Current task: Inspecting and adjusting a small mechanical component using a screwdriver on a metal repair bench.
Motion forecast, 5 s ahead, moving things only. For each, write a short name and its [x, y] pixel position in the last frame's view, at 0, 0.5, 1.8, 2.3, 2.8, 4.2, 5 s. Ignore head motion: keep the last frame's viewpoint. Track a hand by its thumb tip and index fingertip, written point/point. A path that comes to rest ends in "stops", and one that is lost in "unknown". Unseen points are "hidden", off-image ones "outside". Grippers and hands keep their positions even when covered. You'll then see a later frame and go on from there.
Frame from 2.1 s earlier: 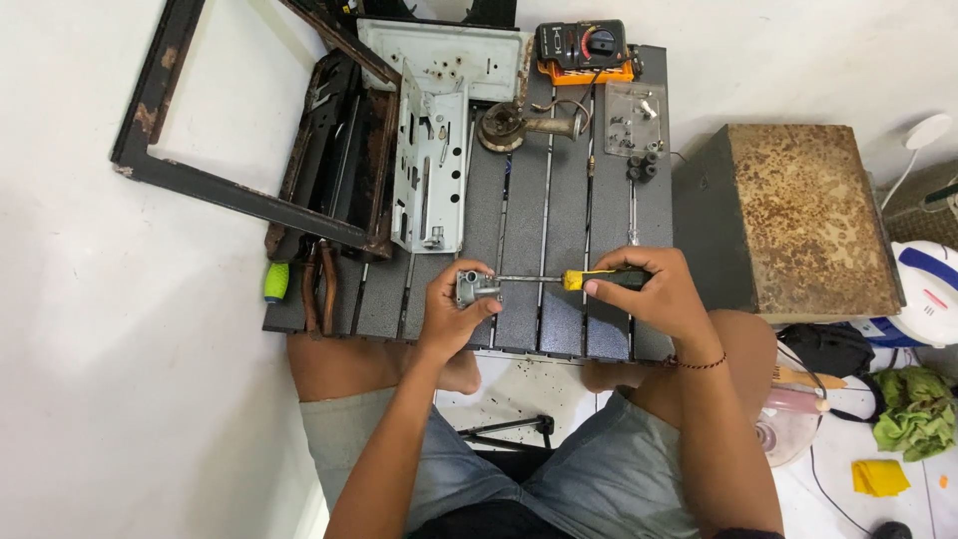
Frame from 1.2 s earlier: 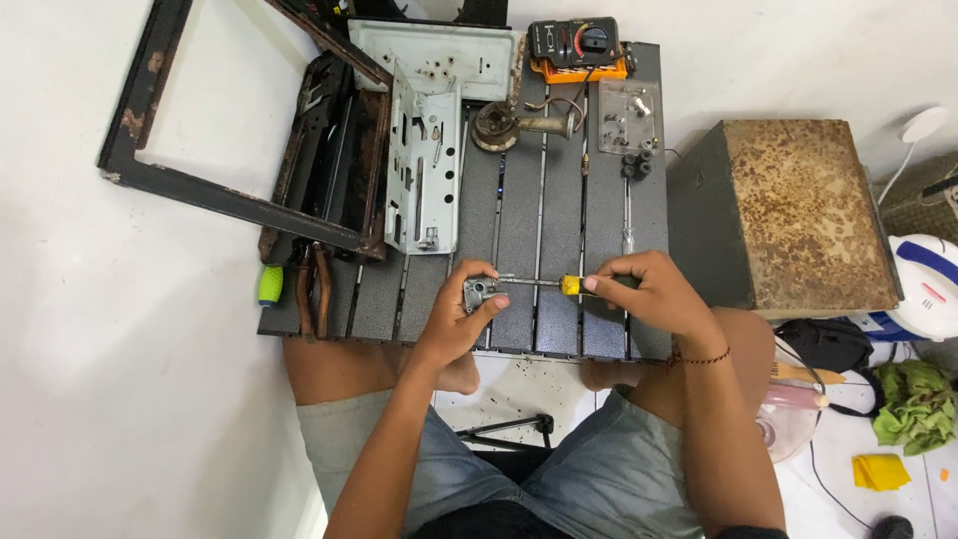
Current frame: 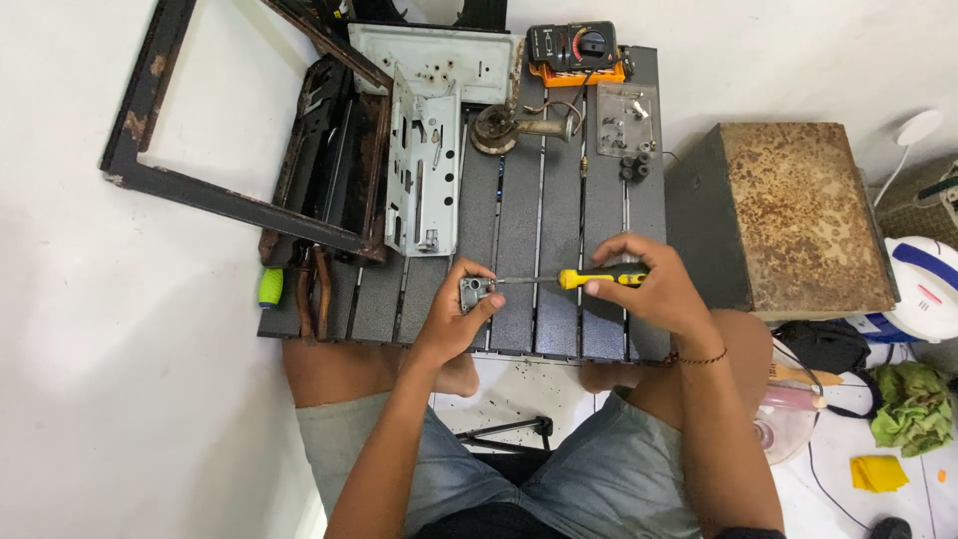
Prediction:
yellow and black screwdriver: [570, 279] [571, 283] [541, 239] [530, 238] [530, 238] [529, 239] [586, 258]
left hand: [501, 301]/[490, 284] [502, 294]/[490, 277] [477, 286]/[479, 274] [489, 299]/[492, 284] [486, 292]/[494, 269] [484, 294]/[479, 261] [497, 299]/[499, 278]
right hand: [583, 291]/[595, 265] [597, 271]/[600, 293] [549, 262]/[555, 243] [496, 292]/[486, 280] [493, 284]/[481, 275] [528, 267]/[555, 247] [621, 248]/[676, 199]

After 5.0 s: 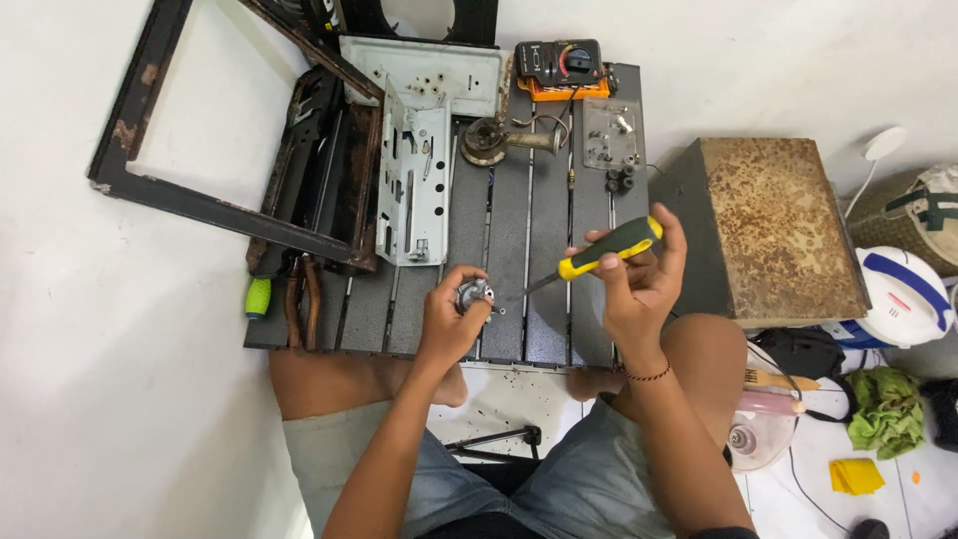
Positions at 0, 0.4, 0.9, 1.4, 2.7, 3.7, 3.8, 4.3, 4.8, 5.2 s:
yellow and black screwdriver: [576, 265] [566, 264] [563, 265] [518, 240] [518, 242] [513, 247] [514, 248] [512, 252] stops
small silver metal valve body: [474, 295] [480, 295] [480, 295] [475, 293] [462, 288] stops
left hand: [488, 306]/[490, 285] [493, 307]/[495, 287] [494, 307]/[495, 289] [488, 299]/[487, 282] [475, 291]/[473, 274] [469, 288]/[465, 267] stops
right hand: [610, 255]/[662, 208] [593, 259]/[643, 219] [587, 262]/[639, 220] [533, 215]/[538, 175] [528, 222]/[550, 167] [519, 230]/[540, 181] [518, 230]/[540, 179] [496, 247]/[530, 197] [482, 256]/[508, 209] [489, 245]/[522, 205]

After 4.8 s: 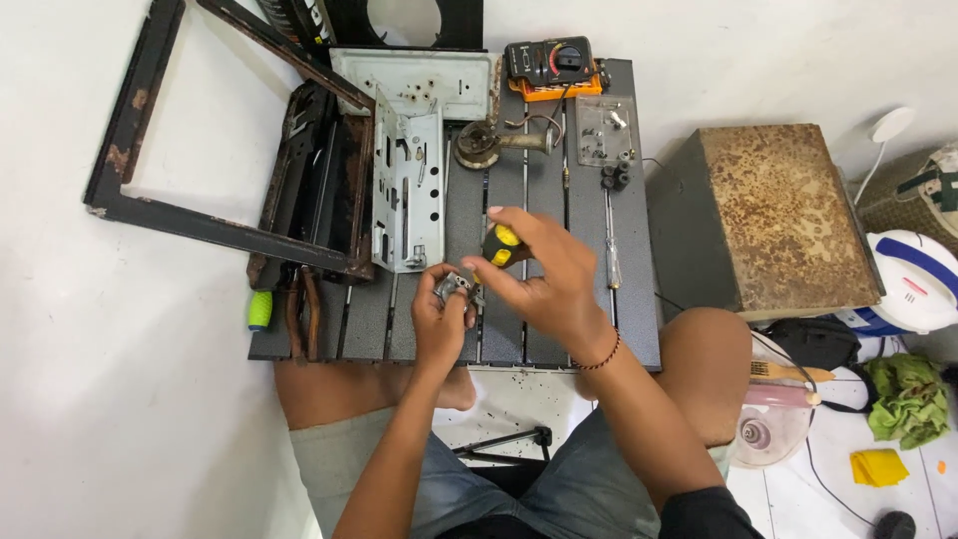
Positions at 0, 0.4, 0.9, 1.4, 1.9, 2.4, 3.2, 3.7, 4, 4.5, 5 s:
yellow and black screwdriver: [491, 256] [494, 255] [493, 254] [494, 247] [513, 234] [515, 203] [490, 220] stops
left hand: [460, 292]/[459, 272] [462, 295]/[460, 275] [463, 294]/[463, 277] [461, 293]/[461, 274] [460, 293]/[460, 275] [462, 295]/[461, 276] [460, 290]/[454, 271] [434, 281]/[452, 263] [439, 285]/[455, 264] [453, 286]/[460, 261] [456, 288]/[458, 262]
right hand: [471, 257]/[492, 210] [476, 246]/[505, 204] [475, 254]/[501, 206] [502, 234]/[518, 179] [545, 213]/[558, 174] [542, 193]/[574, 188] [491, 250]/[484, 237] [463, 286]/[458, 265] [473, 288]/[468, 277] [475, 279]/[477, 281] [474, 278]/[474, 276]

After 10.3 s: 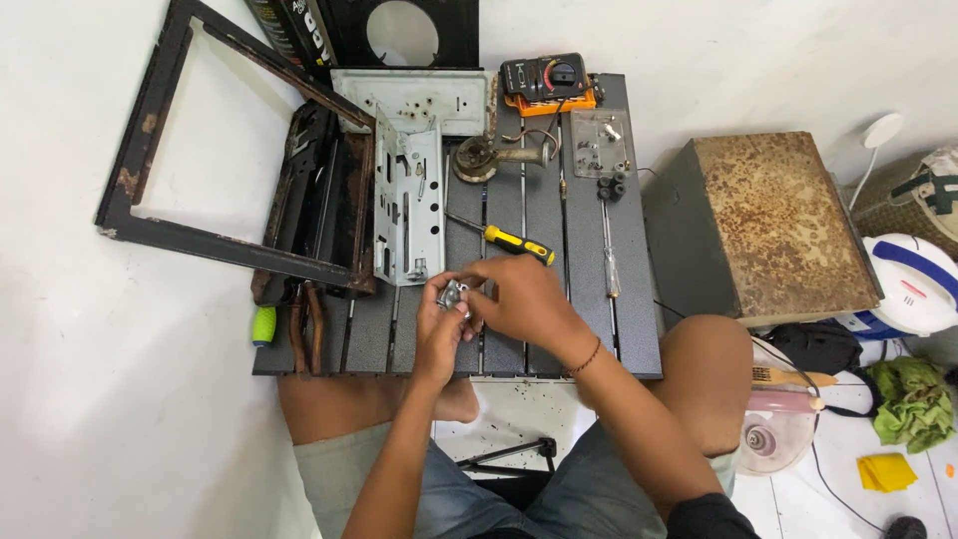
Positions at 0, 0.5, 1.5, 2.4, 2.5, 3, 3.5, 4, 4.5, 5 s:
yellow and black screwdriver: [494, 234] [492, 231] [504, 254] [500, 264] [500, 261] [504, 262] [513, 262] [501, 267] stops
left hand: [462, 307]/[455, 280] [468, 310]/[466, 289] [469, 306]/[469, 289] stops
right hand: [472, 294]/[461, 278] [521, 259]/[527, 234] [524, 248]/[542, 191] [506, 263]/[511, 218] [494, 260]/[517, 212] [528, 252]/[521, 205] [520, 247]/[542, 199] [505, 254]/[521, 208] [495, 266]/[515, 225] [509, 260]/[502, 215]

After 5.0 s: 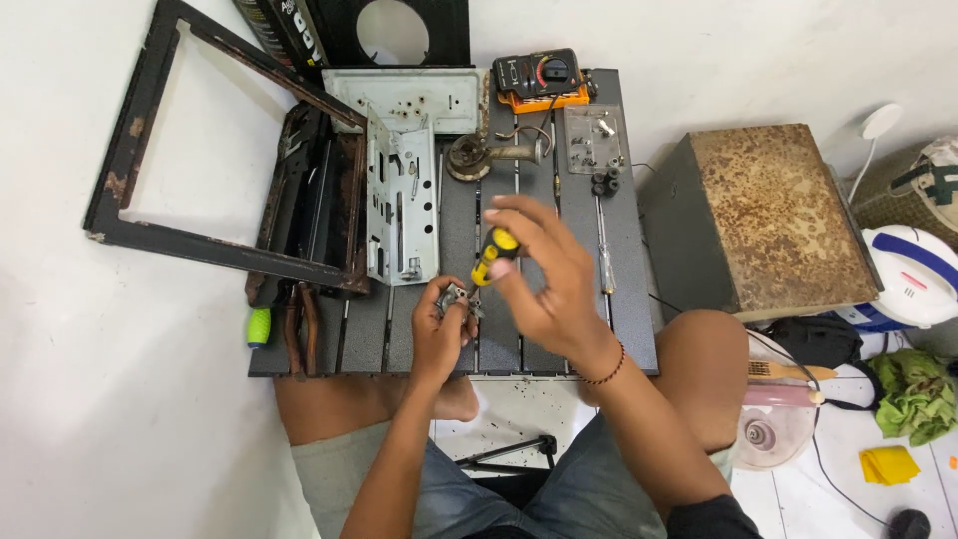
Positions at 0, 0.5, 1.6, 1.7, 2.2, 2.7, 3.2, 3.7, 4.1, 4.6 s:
yellow and black screwdriver: [486, 266] [502, 248] [491, 224] stops
tiny metal valve fitting: hidden hidden hidden hidden hidden hidden [598, 225] [614, 201] [615, 202] [619, 207]
left hand: [463, 302]/[467, 290] [458, 299]/[457, 285] [448, 294]/[453, 281] stops
right hand: [496, 256]/[488, 211] [533, 229]/[560, 186] [461, 295]/[452, 274] [457, 298]/[454, 278] [471, 299]/[464, 284] [463, 288]/[474, 300] [583, 223]/[579, 215] [623, 213]/[622, 210] [618, 212]/[621, 208] [615, 218]/[625, 206]

